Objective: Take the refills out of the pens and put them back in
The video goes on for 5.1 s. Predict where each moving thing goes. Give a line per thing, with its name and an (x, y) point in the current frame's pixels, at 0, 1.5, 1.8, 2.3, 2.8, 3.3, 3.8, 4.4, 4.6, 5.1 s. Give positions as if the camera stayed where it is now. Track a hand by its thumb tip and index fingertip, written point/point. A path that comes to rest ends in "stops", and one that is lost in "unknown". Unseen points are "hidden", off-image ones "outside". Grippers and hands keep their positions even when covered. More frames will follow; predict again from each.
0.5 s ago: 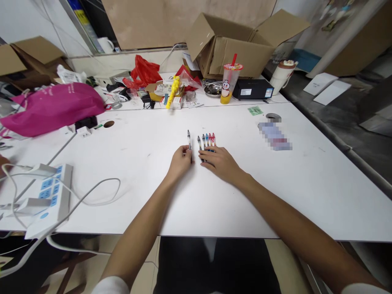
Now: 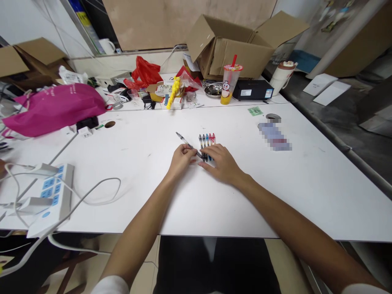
black pen with clear barrel: (190, 146) (198, 148) (198, 149) (190, 147) (184, 146) stops
black pen grip section: hidden hidden hidden (224, 148) (226, 146) (227, 144) (228, 144) (228, 145) (229, 144) (233, 144)
left hand: (198, 150)/(192, 150) (195, 142)/(193, 146) (196, 142)/(197, 147) (187, 141)/(192, 145) (183, 141)/(183, 144) (182, 142)/(182, 145) (182, 142)/(184, 145) (183, 144)/(185, 145) (183, 145)/(186, 145) (186, 142)/(186, 145)
right hand: (200, 164)/(198, 155) (213, 153)/(213, 145) (211, 154)/(210, 149) (218, 149)/(215, 146) (224, 145)/(224, 145) (225, 144)/(226, 143) (226, 144)/(226, 143) (222, 147)/(222, 145) (223, 146)/(221, 144) (223, 143)/(222, 147)

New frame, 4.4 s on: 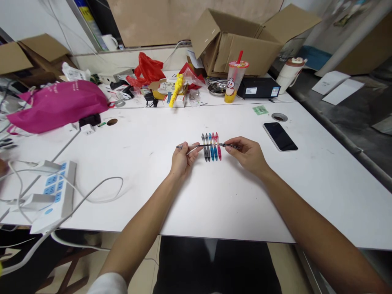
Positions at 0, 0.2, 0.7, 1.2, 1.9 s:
black pen grip section: (232, 145) (233, 145) (237, 144) (239, 149) (237, 152)
left hand: (186, 143)/(187, 144) (186, 144)/(189, 144) (188, 141)/(189, 144) (191, 137)/(191, 142) (197, 140)/(194, 144)
right hand: (226, 148)/(226, 145) (227, 146)/(225, 144) (227, 143)/(226, 147) (223, 147)/(223, 149) (221, 149)/(221, 153)

